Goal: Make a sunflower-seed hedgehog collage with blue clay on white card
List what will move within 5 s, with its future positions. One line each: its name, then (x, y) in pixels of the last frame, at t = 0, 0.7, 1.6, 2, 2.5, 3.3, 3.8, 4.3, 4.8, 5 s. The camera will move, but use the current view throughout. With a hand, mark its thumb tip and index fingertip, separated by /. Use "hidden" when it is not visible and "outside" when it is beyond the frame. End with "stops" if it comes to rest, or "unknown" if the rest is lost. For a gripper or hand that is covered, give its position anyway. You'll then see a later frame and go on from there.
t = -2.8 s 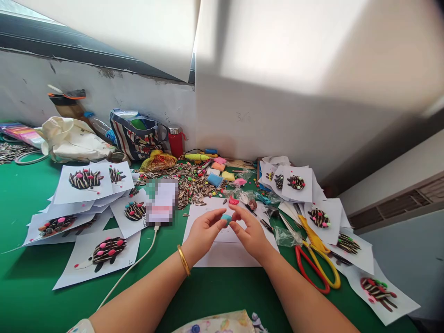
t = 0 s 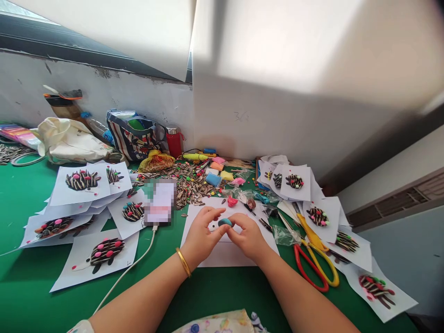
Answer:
teal-blue clay piece: (225, 222) (224, 223) (223, 224) (223, 220) (234, 226) (231, 247) (231, 244) (226, 241) stops
left hand: (228, 224)/(227, 213) (228, 225)/(229, 214) (227, 225)/(231, 220) (226, 221)/(226, 219) (239, 232)/(239, 223) (230, 249)/(234, 240) (229, 243)/(230, 240) (225, 247)/(227, 238) (223, 244)/(221, 226) (223, 243)/(222, 227)
right hand: (226, 225)/(223, 227) (226, 227)/(223, 228) (227, 227)/(224, 228) (226, 229)/(221, 222) (235, 231)/(233, 227) (232, 250)/(226, 245) (230, 252)/(226, 243) (229, 250)/(223, 238) (228, 248)/(223, 236) (231, 245)/(224, 241)

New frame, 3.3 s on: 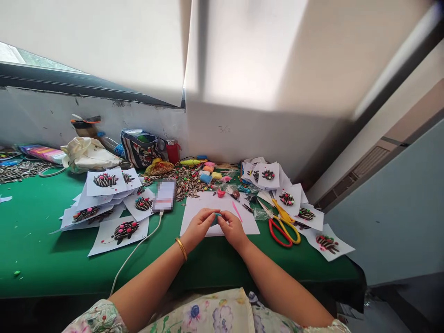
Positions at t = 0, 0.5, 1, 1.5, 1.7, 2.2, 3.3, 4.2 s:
teal-blue clay piece: (217, 216) (218, 215) (214, 215) (213, 215) (214, 214) (214, 216) (214, 205) (214, 212)
left hand: (215, 215)/(220, 212) (216, 213)/(217, 213) (213, 217)/(215, 213) (213, 217)/(211, 206) (213, 217)/(212, 207) (213, 215)/(214, 215) (211, 209)/(212, 199) (211, 208)/(211, 210)

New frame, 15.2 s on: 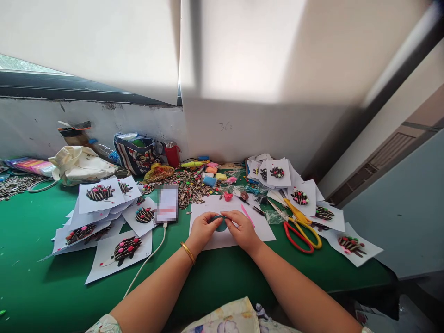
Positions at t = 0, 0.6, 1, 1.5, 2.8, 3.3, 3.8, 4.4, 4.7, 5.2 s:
teal-blue clay piece: (221, 223) (222, 222) (222, 218) (221, 224) (221, 221) (223, 222) (224, 221) (221, 216) (226, 206) (221, 211)
left hand: (223, 219)/(222, 217) (224, 219)/(222, 213) (224, 220)/(220, 216) (221, 216)/(221, 216) (222, 218)/(220, 210) (219, 216)/(223, 212) (224, 220)/(223, 217) (222, 217)/(218, 206) (215, 213)/(215, 201) (217, 216)/(216, 202)
right hand: (227, 220)/(219, 213) (229, 217)/(224, 211) (225, 221)/(221, 220) (225, 224)/(222, 224) (228, 222)/(222, 211) (229, 221)/(221, 212) (227, 223)/(224, 209) (226, 217)/(223, 211) (230, 204)/(226, 200) (225, 209)/(219, 205)

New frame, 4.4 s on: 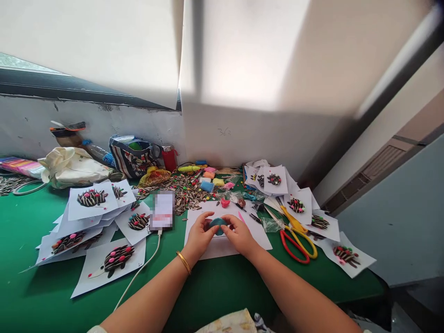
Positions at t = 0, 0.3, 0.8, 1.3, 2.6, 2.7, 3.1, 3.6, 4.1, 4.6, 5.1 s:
teal-blue clay piece: (218, 225) (223, 214) (218, 219) stops
right hand: (223, 225)/(220, 219) (227, 212)/(224, 208) (222, 216)/(216, 213) (223, 216)/(216, 212) (229, 218)/(222, 215) (228, 219)/(221, 214) (231, 222)/(219, 214) (235, 222)/(223, 217) (236, 226)/(224, 222) (235, 228)/(224, 223) (222, 227)/(227, 224)

